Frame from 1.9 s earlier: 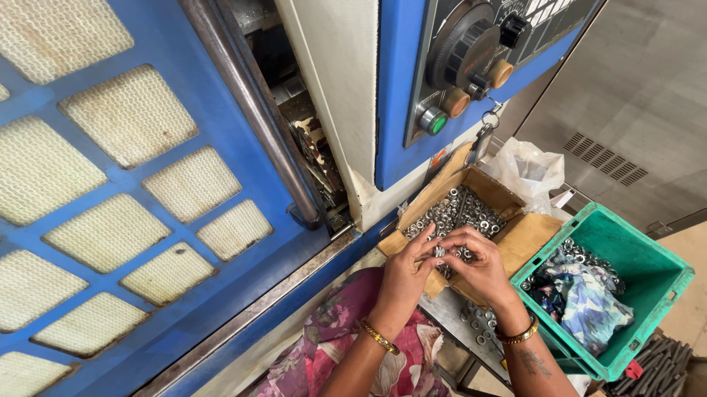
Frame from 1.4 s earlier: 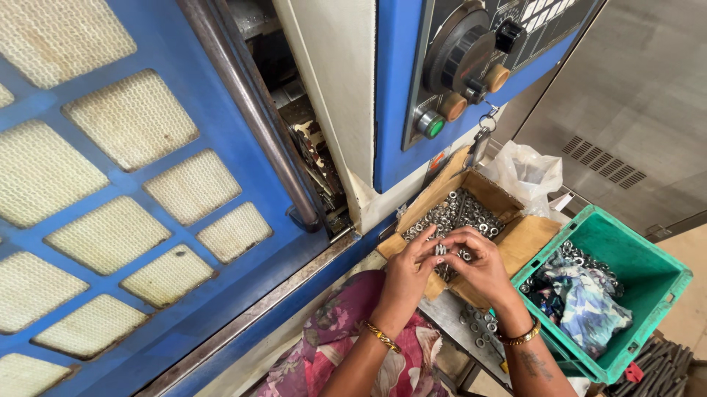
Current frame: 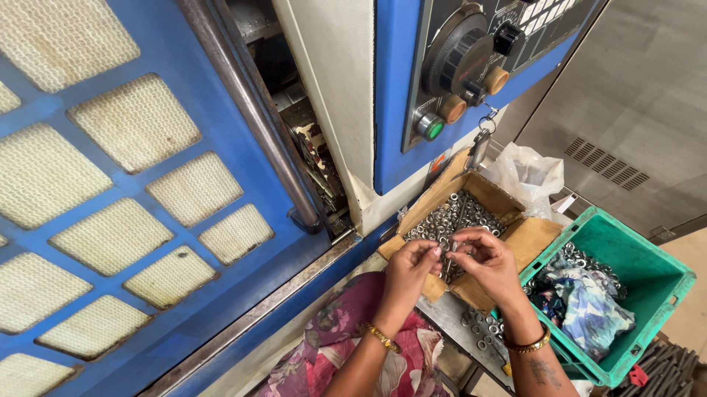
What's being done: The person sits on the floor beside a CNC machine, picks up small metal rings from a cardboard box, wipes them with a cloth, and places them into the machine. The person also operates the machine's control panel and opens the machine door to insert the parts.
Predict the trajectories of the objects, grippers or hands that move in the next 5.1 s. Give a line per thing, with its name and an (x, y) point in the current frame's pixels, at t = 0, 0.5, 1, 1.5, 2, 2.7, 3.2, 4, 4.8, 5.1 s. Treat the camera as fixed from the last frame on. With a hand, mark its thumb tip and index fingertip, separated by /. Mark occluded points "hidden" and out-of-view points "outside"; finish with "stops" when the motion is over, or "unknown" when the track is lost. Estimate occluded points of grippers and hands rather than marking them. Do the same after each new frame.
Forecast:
blue sliding machine door: (127, 203) (127, 203) (127, 203) (80, 212) (57, 251) (74, 226) (117, 204) (138, 201) (148, 192) (157, 176)
small metal ring: (454, 246) (459, 246) (446, 240) (406, 265) (370, 308) (375, 257) hidden hidden hidden hidden
small metal ring: hidden hidden hidden hidden hidden hidden hidden hidden (260, 171) (278, 181)
left hand: (437, 250)/(440, 246) (435, 259)/(435, 244) (329, 224)/(318, 208) (318, 173)/(311, 173) (302, 201)/(299, 204) (240, 216)/(238, 224) (230, 213)/(227, 225) (259, 215)/(256, 226) (262, 211)/(260, 219) (270, 201)/(258, 207)
right hand: (456, 255)/(456, 239) (461, 254)/(461, 237) (453, 248)/(444, 230) (410, 265)/(397, 257) (376, 309)/(365, 299) (378, 258)/(367, 254) (315, 209)/(309, 209) (245, 171)/(240, 171) (264, 172)/(264, 168) (282, 180)/(281, 172)

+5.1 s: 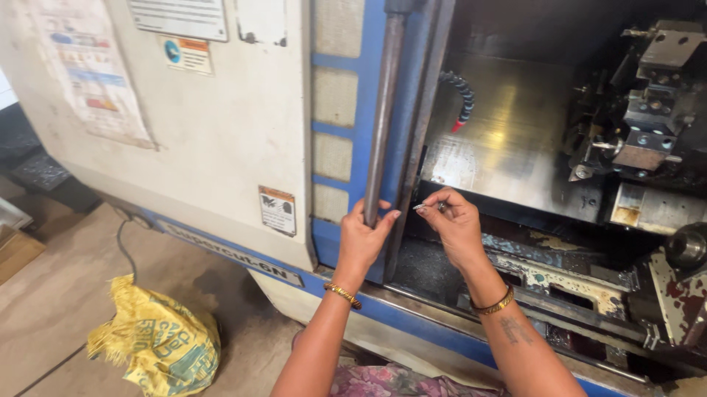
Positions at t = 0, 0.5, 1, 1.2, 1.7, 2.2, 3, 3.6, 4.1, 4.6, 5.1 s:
blue sliding machine door: (362, 135) (368, 133) (364, 134) (361, 137) (355, 139) (352, 142) (349, 145) (350, 142) (349, 144) (350, 144) (356, 140)
small metal ring: hidden hidden (445, 224) (448, 223) (440, 207) (428, 187) (417, 185) (417, 185) (417, 187) (418, 188) hidden
small metal ring: (419, 207) (402, 203) (397, 207) (395, 208) (392, 214) (389, 217) (386, 220) (387, 218) (388, 221) (390, 222) (390, 214)
left hand: (396, 213)/(385, 209) (400, 206)/(396, 207) (394, 209)/(390, 213) (393, 211)/(389, 216) (390, 216)/(386, 221) (386, 219)/(383, 224) (384, 221)/(380, 224) (385, 220)/(382, 223) (385, 223)/(381, 226) (387, 224)/(383, 227) (387, 216)/(384, 219)
right hand: (422, 209)/(428, 204) (407, 208)/(408, 204) (446, 226)/(439, 210) (449, 220)/(444, 214) (446, 209)/(446, 208) (434, 191)/(431, 187) (417, 185)/(417, 181) (420, 187)/(418, 182) stops

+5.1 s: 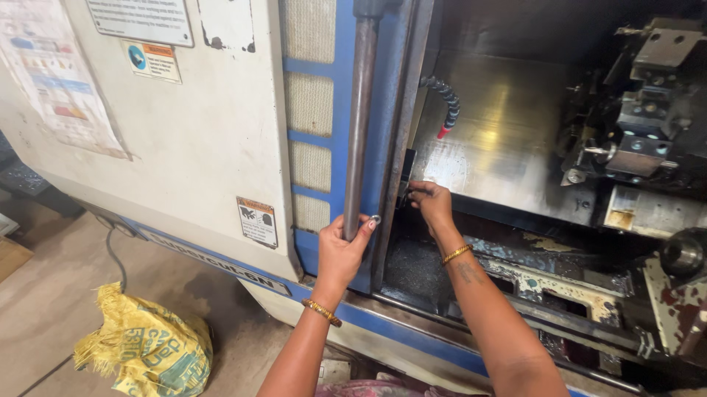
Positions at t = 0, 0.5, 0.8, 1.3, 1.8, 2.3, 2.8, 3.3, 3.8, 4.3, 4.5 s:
blue sliding machine door: (339, 143) (342, 134) (342, 130) (342, 128) (350, 128) (394, 148) (413, 156) (430, 153) (426, 160) (460, 170) (472, 170)
small metal ring: (376, 219) (374, 204) (376, 202) (395, 201) (597, 313) outside outside outside outside outside outside
left hand: (373, 222)/(370, 225) (373, 207)/(370, 212) (374, 206)/(371, 209) (379, 204)/(375, 205) (413, 212)/(408, 213) (485, 245)/(473, 247) (533, 270)/(517, 270) (598, 291)/(579, 287) (613, 305)/(595, 296) (706, 356)/(665, 314) outside/(680, 314)
right hand: (411, 193)/(408, 183) (423, 194)/(419, 185) (391, 195)/(383, 189) (400, 195)/(395, 191) (608, 315)/(610, 296) outside outside outside outside outside outside

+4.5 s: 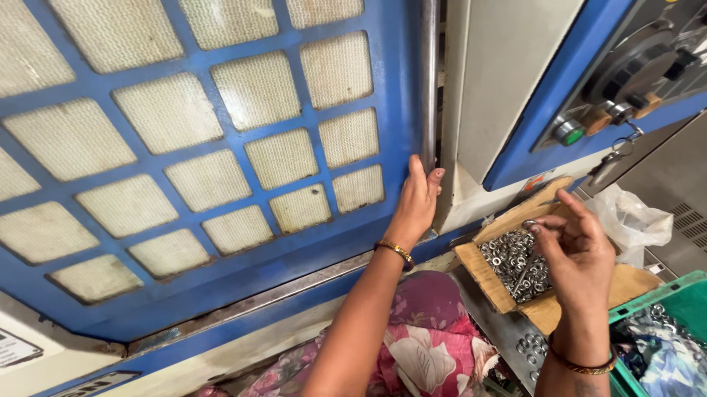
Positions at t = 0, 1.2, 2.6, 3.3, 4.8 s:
small metal ring: (530, 224) (476, 232) hidden hidden hidden
pink and white cloth: (429, 357) (427, 346) (420, 320) (413, 320) (370, 296)
left hand: (443, 168)/(423, 158) (437, 390)/(444, 363) (394, 283)/(409, 275) (398, 277)/(402, 278) (367, 274)/(372, 263)
right hand: (539, 229)/(559, 193) (486, 234)/(490, 204) (422, 282)/(413, 258) (416, 293)/(397, 252) (381, 288)/(375, 264)

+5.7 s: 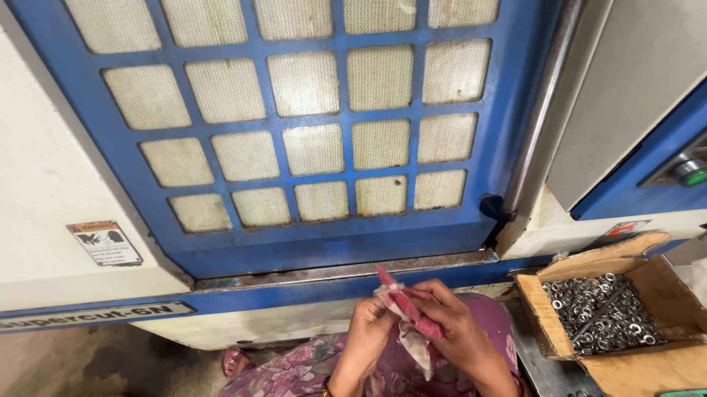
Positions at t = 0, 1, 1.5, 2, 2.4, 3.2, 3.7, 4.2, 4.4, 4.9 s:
small metal ring: hidden hidden hidden hidden hidden hidden (489, 290) (486, 295) (476, 299) (461, 303)
pink and white cloth: (409, 316) (428, 321) (428, 317) (413, 325) (435, 295) (434, 317) (450, 342) (448, 347) (459, 351) (448, 351)
left hand: (399, 312)/(411, 306) (417, 301)/(424, 299) (418, 302)/(416, 290) (397, 293)/(410, 283) (395, 290)/(407, 291) (413, 301)/(425, 305) (469, 351)/(471, 337) (470, 392)/(466, 378) (464, 348)/(466, 344) (452, 303)/(458, 302)
right hand: (407, 326)/(404, 301) (425, 316)/(429, 303) (456, 296)/(434, 274) (434, 304)/(419, 284) (453, 297)/(456, 266) (442, 313)/(440, 301) (495, 296)/(494, 289) (490, 305)/(495, 289) (480, 311)/(493, 282) (464, 311)/(475, 276)

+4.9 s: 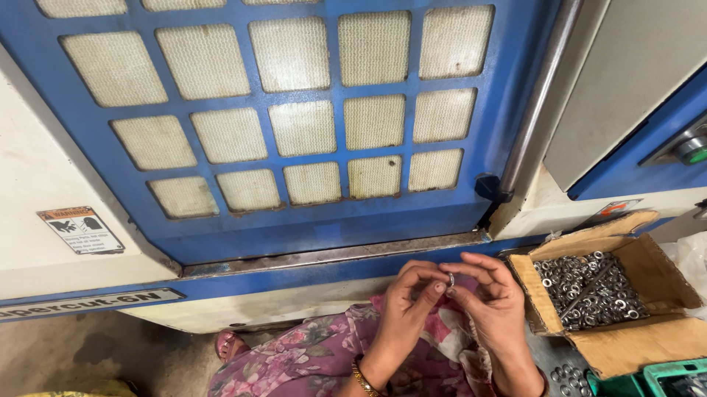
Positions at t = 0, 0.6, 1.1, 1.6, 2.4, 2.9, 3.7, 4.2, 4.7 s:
small metal ring: (451, 281) (442, 282) (438, 286) (434, 294) (533, 377) outside (507, 351) (486, 339) (483, 344)
cylindrical metal plug gauge: hidden hidden hidden hidden hidden hidden (555, 372) (527, 365) (520, 366)
left hand: (442, 281)/(447, 280) (429, 287)/(439, 285) (419, 287)/(438, 287) (424, 302)/(436, 291) (528, 384)/(534, 379) outside (502, 356)/(498, 346) (482, 343)/(487, 326) (477, 349)/(484, 334)
right hand: (453, 289)/(464, 254) (440, 294)/(444, 269) (434, 299)/(438, 277) (434, 299)/(436, 290) (555, 352)/(542, 358) outside (559, 390)/(547, 360) (525, 379)/(514, 349) (514, 384)/(501, 353)

